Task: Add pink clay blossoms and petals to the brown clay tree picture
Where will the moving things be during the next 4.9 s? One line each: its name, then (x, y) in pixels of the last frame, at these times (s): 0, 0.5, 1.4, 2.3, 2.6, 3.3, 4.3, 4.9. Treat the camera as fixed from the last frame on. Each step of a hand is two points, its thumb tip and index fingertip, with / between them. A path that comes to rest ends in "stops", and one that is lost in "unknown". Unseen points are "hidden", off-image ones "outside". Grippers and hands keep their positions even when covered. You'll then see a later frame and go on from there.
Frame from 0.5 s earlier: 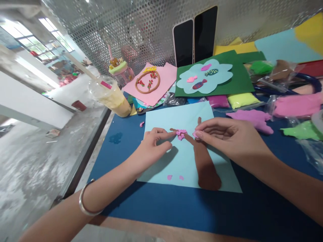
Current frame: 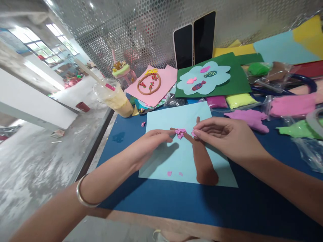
small lump of pink clay: (194, 134) (193, 135) (193, 134) (191, 141) (190, 144) (190, 143) (193, 137) (192, 139)
left hand: (172, 139)/(180, 137) (174, 146)/(182, 136) (167, 142)/(178, 133) (196, 141)/(195, 141) (191, 140)/(192, 143) (189, 139)/(189, 143) (167, 132)/(178, 130) (163, 140)/(176, 134)
right hand: (192, 132)/(193, 133) (190, 133)/(192, 133) (191, 132)/(193, 132) (189, 145)/(194, 141) (188, 146)/(192, 142) (188, 150)/(189, 142) (188, 140)/(195, 137) (189, 141)/(193, 139)

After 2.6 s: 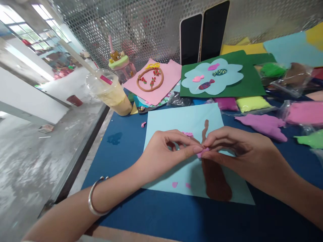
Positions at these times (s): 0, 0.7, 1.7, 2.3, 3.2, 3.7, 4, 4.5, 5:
small lump of pink clay: (202, 153) (201, 152) (204, 144) (202, 145) stops
left hand: (204, 149)/(205, 152) (201, 146)/(200, 151) (173, 136)/(187, 136) (167, 144)/(181, 138) (169, 145)/(183, 138) (171, 148)/(183, 136) stops
right hand: (201, 156)/(203, 150) (199, 160)/(201, 150) (199, 148)/(206, 144) (200, 148)/(203, 145) (200, 151)/(203, 146) (200, 151)/(203, 147) (200, 153)/(202, 148) (199, 151)/(203, 147) (201, 151)/(202, 147)

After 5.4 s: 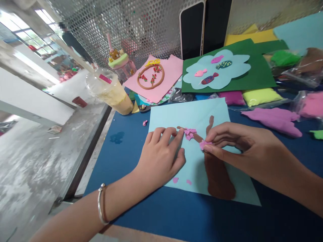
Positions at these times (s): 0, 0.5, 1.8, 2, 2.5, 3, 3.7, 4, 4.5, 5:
small lump of pink clay: (204, 145) (204, 144) (201, 159) (200, 157) (201, 157) (203, 152) (203, 151) (204, 149) (208, 149) (206, 147)
pink clay petal: hidden hidden hidden hidden hidden hidden (197, 143) (199, 149) (184, 134) (184, 130)
left hand: (181, 148)/(184, 132) (181, 148)/(184, 134) (195, 159)/(200, 160) (196, 157)/(198, 161) (199, 157)/(199, 162) (184, 146)/(193, 152) (184, 151)/(200, 147) (185, 155)/(203, 152) (173, 139)/(186, 137) (169, 134)/(183, 131)
right hand: (204, 151)/(205, 146) (204, 150)/(206, 145) (198, 163)/(197, 162) (199, 163)/(195, 161) (198, 164)/(199, 165) (201, 155)/(204, 161) (201, 154)/(198, 144) (203, 152)/(201, 155) (207, 151)/(207, 155) (207, 150)/(206, 155)

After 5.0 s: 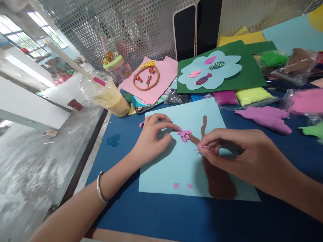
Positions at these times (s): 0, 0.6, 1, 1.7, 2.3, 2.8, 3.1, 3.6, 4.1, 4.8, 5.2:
small lump of pink clay: (201, 147) (201, 147) (201, 147) (201, 147) (201, 148) (200, 148) (200, 148) (200, 149) (197, 153) (201, 147) (200, 147)
left hand: (165, 135)/(179, 131) (167, 133)/(179, 130) (167, 133)/(180, 131) (163, 133)/(175, 128) (166, 134)/(177, 131) (167, 136)/(180, 129) (169, 136)/(183, 131) (201, 162)/(199, 150) (193, 154)/(192, 154) (173, 124)/(180, 131) (170, 131)/(180, 133)
right hand: (202, 150)/(202, 155) (201, 150)/(201, 154) (200, 149)/(201, 155) (200, 150)/(201, 155) (200, 149)/(201, 155) (199, 150)/(201, 155) (200, 150)/(201, 155) (198, 153)/(200, 155) (197, 156)/(197, 160) (200, 147)/(200, 152) (200, 149)/(200, 155)

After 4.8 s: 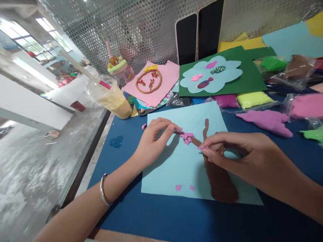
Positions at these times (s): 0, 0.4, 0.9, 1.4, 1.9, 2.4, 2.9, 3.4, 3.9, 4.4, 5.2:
left hand: (176, 126)/(183, 133) (172, 133)/(183, 135) (170, 133)/(178, 135) (171, 134)/(177, 136) (172, 139)/(181, 136) (171, 149)/(183, 137) (170, 139)/(181, 138) (180, 138)/(179, 138) (177, 141)/(180, 140) (177, 146)/(184, 145) (175, 145)/(182, 139)

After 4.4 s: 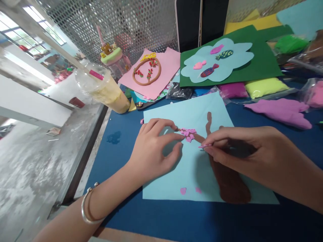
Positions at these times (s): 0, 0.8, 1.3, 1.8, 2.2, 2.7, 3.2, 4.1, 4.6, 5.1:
small lump of pink clay: (205, 146) (205, 146) (205, 146) (205, 147) (204, 149) (199, 152) (200, 152) (210, 140) stops
left hand: (178, 142)/(185, 140) (175, 141)/(183, 134) (175, 140)/(182, 133) (176, 140)/(182, 133) (186, 147)/(189, 141) (197, 154)/(197, 152) (196, 153)/(196, 155) (165, 142)/(186, 135) (172, 137)/(189, 129) (172, 138)/(191, 130)
right hand: (204, 149)/(205, 155) (204, 150)/(205, 155) (205, 149)/(206, 155) (205, 149)/(206, 155) (204, 149)/(204, 154) (202, 156)/(197, 156) (199, 155)/(196, 152) (207, 142)/(209, 144) stops

